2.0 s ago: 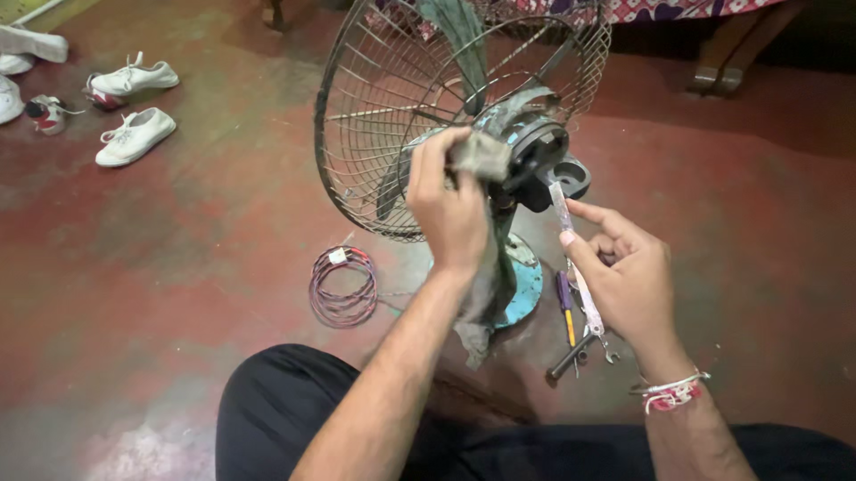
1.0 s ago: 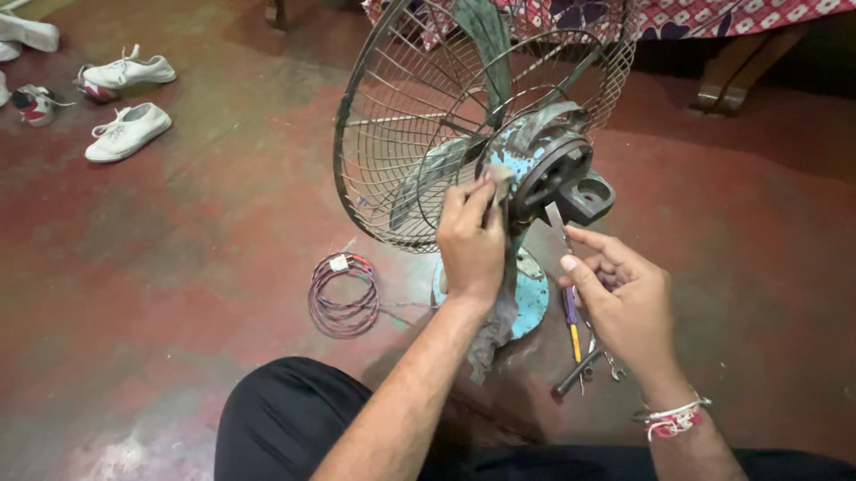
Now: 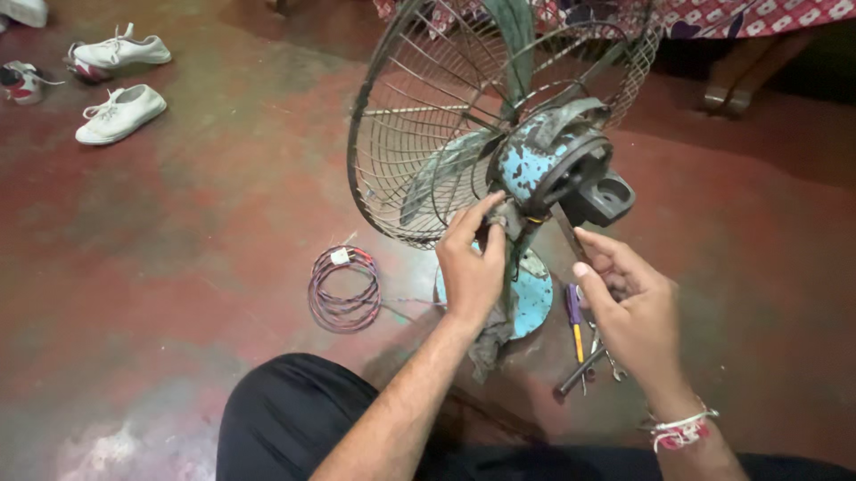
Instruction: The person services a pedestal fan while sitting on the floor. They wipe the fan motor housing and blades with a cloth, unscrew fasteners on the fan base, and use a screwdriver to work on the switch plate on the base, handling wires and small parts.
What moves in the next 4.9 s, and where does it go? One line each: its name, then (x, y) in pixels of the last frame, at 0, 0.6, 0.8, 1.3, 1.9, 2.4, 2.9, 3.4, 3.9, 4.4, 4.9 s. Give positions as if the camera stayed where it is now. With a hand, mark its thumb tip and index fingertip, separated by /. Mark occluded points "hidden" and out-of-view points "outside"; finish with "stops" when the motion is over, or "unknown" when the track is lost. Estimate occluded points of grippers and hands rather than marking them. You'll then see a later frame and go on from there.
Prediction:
grey cleaning cloth: (498, 301) (534, 228) (537, 227) (536, 220) (532, 213) (525, 197) (474, 284) (469, 289) (458, 297) (445, 294) (447, 296)
flat metal blade strip: (572, 240) (607, 212) (605, 210) (607, 202) (576, 211) (576, 214) (592, 224) (589, 243) (498, 214) (483, 195) (489, 188)
left hand: (496, 225)/(499, 192) (531, 225)/(531, 183) (539, 228)/(517, 168) (534, 214)/(533, 193) (522, 204)/(522, 195) (520, 188)/(517, 170) (541, 208)/(541, 197) (531, 223)/(532, 209) (386, 186)/(381, 165) (379, 162)/(366, 142) (387, 169)/(365, 143)
right hand: (578, 267)/(579, 232) (619, 229)/(617, 191) (613, 226)/(617, 186) (612, 220)/(620, 185) (587, 227)/(577, 203) (586, 232)/(578, 205) (598, 244)/(598, 215) (597, 265)/(603, 236) (505, 238)/(502, 208) (488, 213)/(488, 187) (494, 202)/(493, 179)

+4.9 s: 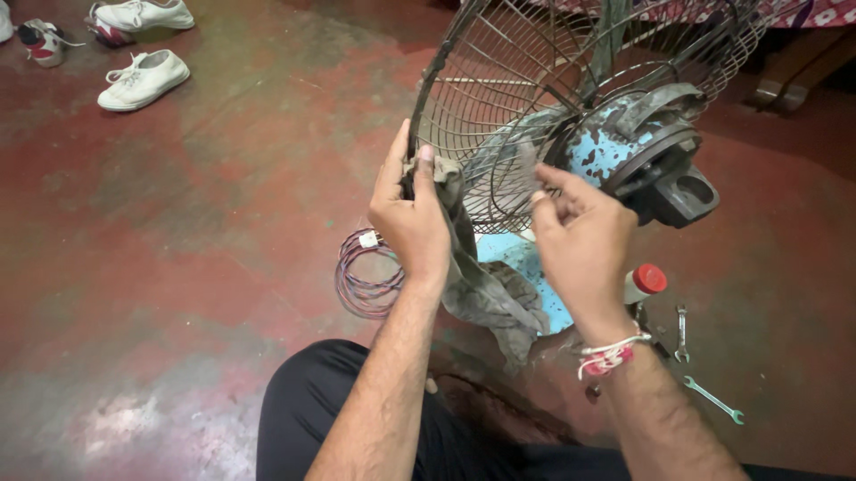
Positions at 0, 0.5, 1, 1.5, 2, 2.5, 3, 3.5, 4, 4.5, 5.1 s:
grey cleaning cloth: (481, 287) (489, 291) (493, 298) stops
flat metal blade strip: (532, 176) (531, 174) (521, 175) (505, 183) (512, 182) (524, 181) (542, 160) (523, 160) (501, 162) (525, 162) (526, 163)
left hand: (426, 151)/(404, 123) (445, 166)/(400, 129) (453, 172)/(398, 139) (466, 178)/(395, 140) (465, 177)/(396, 139) (464, 177)/(394, 141) stops
right hand: (538, 192)/(537, 167) (533, 195)/(533, 170) (525, 202)/(526, 173) (506, 207)/(509, 178) (514, 203)/(522, 171) (531, 213)/(534, 188) (540, 182)/(542, 162) (522, 181)/(526, 160) (502, 183)/(507, 164) (521, 181)/(527, 161) (525, 180)/(533, 159)

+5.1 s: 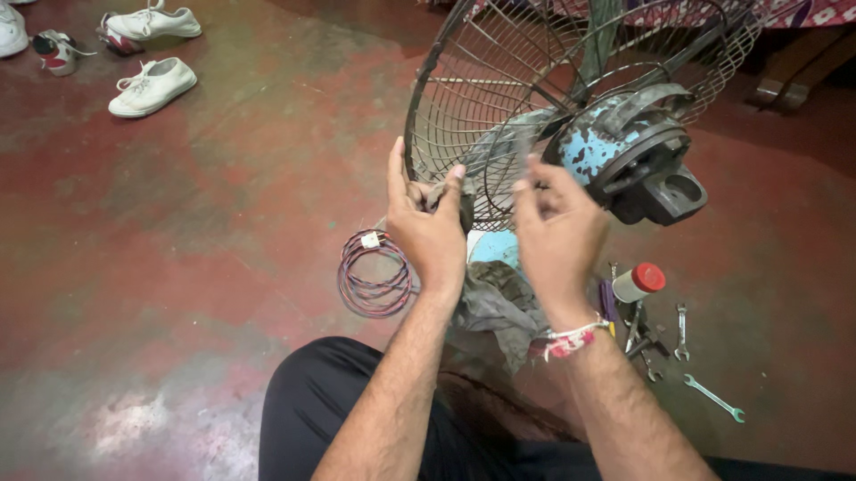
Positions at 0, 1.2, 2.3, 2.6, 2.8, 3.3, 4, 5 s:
flat metal blade strip: (524, 163) (517, 173) (550, 150) (545, 151) (518, 156) (520, 158) (528, 150) (537, 154)
right hand: (523, 180)/(531, 159) (522, 206)/(526, 177) (547, 172)/(553, 150) (539, 178)/(547, 155) (518, 179)/(524, 151) (520, 177)/(526, 151) (521, 176)/(535, 149) (529, 182)/(539, 158)

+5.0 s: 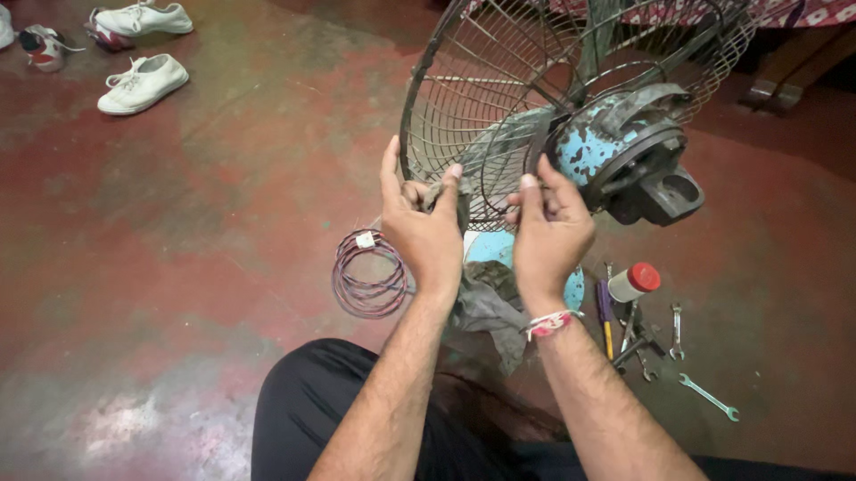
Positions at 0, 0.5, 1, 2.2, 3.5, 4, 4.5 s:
grey cleaning cloth: (487, 301) (488, 299) (491, 304) (513, 263) (500, 298) (497, 307) (495, 309)
flat metal blade strip: (534, 154) (541, 153) (521, 164) (546, 202) (541, 243) (535, 297) (551, 321)
left hand: (456, 171)/(395, 138) (454, 170)/(393, 137) (452, 168)/(413, 160) (509, 190)/(516, 165) (487, 224)/(489, 222) (521, 260)/(505, 257) (489, 265)/(474, 247)
right hand: (526, 182)/(535, 158) (532, 177)/(538, 157) (517, 193)/(523, 173) (545, 228)/(551, 220) (542, 263)/(547, 258) (524, 293)/(526, 288) (540, 322)/(539, 320)

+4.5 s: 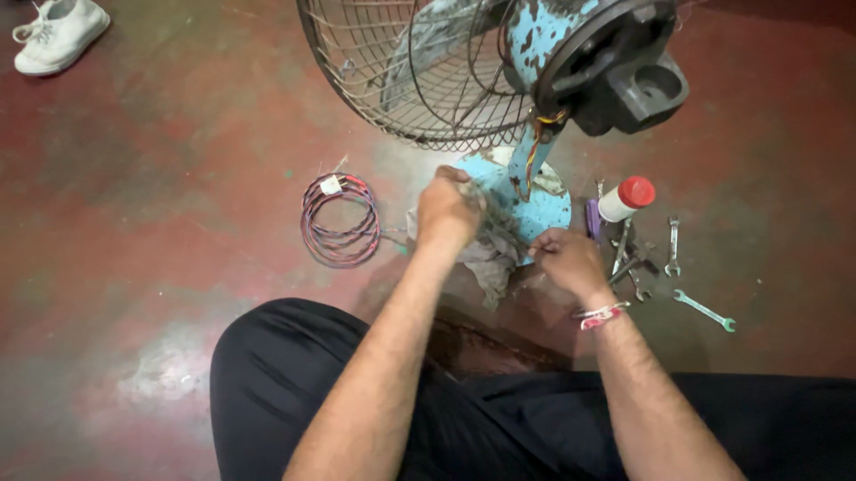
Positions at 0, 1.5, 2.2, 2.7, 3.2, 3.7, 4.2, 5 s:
grey cleaning cloth: (486, 243) (541, 256) (554, 232) (545, 226) (500, 230) (553, 202) (546, 235) (482, 177)
flat metal blade strip: (546, 249) hidden hidden hidden (597, 282) stops
blue metal fan with wire cage: (524, 51) (524, 51) (523, 70) (522, 70) (524, 70) (525, 70) (532, 73) (539, 80)
left hand: (475, 198)/(458, 180) (532, 228)/(531, 222) (480, 243)/(460, 196) (447, 228)/(445, 180) (445, 229)/(453, 187) (466, 220)/(462, 186) (455, 208)/(463, 192) (458, 224)/(438, 222)
right hand: (535, 251)/(534, 249) (538, 236)/(534, 223) (557, 228)/(575, 206) (544, 227)/(565, 202) (499, 257)/(481, 227) (527, 210)/(557, 164) (523, 262)/(530, 217) (448, 215)/(444, 166)

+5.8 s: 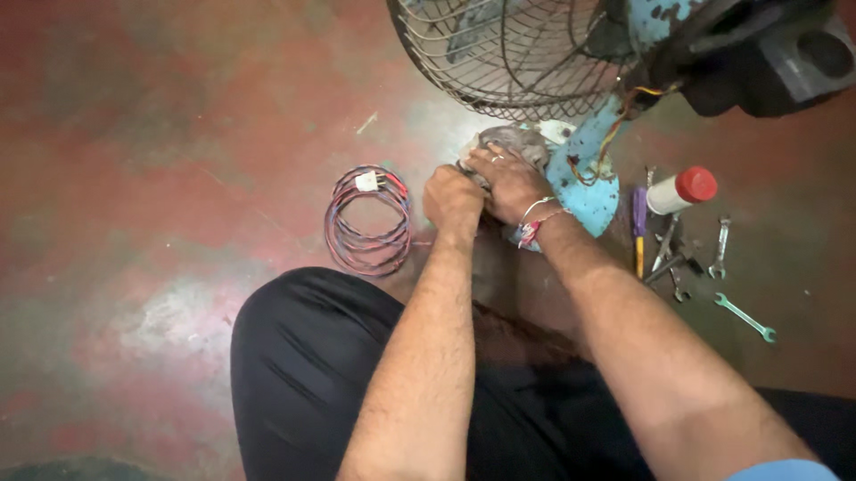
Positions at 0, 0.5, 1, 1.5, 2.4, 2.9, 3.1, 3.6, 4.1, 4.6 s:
grey cleaning cloth: (510, 148) (562, 213) (574, 203) (579, 217) (542, 229) (575, 225) (573, 224) (568, 225) (520, 258) (548, 282)
blue metal fan with wire cage: (619, 29) (607, 31) (589, 48) (581, 38) (573, 26) (583, 42) (585, 49) (588, 51) (576, 37) (569, 39)
left hand: (474, 179)/(463, 179) (485, 183)/(486, 160) (509, 228)/(493, 160) (505, 224)/(489, 150) (490, 203)/(484, 151) (505, 196)/(488, 166) (503, 186)/(488, 160) (500, 224)/(490, 161) (498, 223)/(492, 159) (548, 283)/(546, 265)
right hand: (473, 190)/(459, 153) (547, 256)/(544, 199) (578, 168)/(603, 138) (560, 225)/(592, 188) (526, 257)/(505, 229) (567, 240)/(578, 205) (565, 240)/(577, 205) (562, 237)/(579, 210) (539, 248)/(542, 221) (605, 237)/(611, 232)

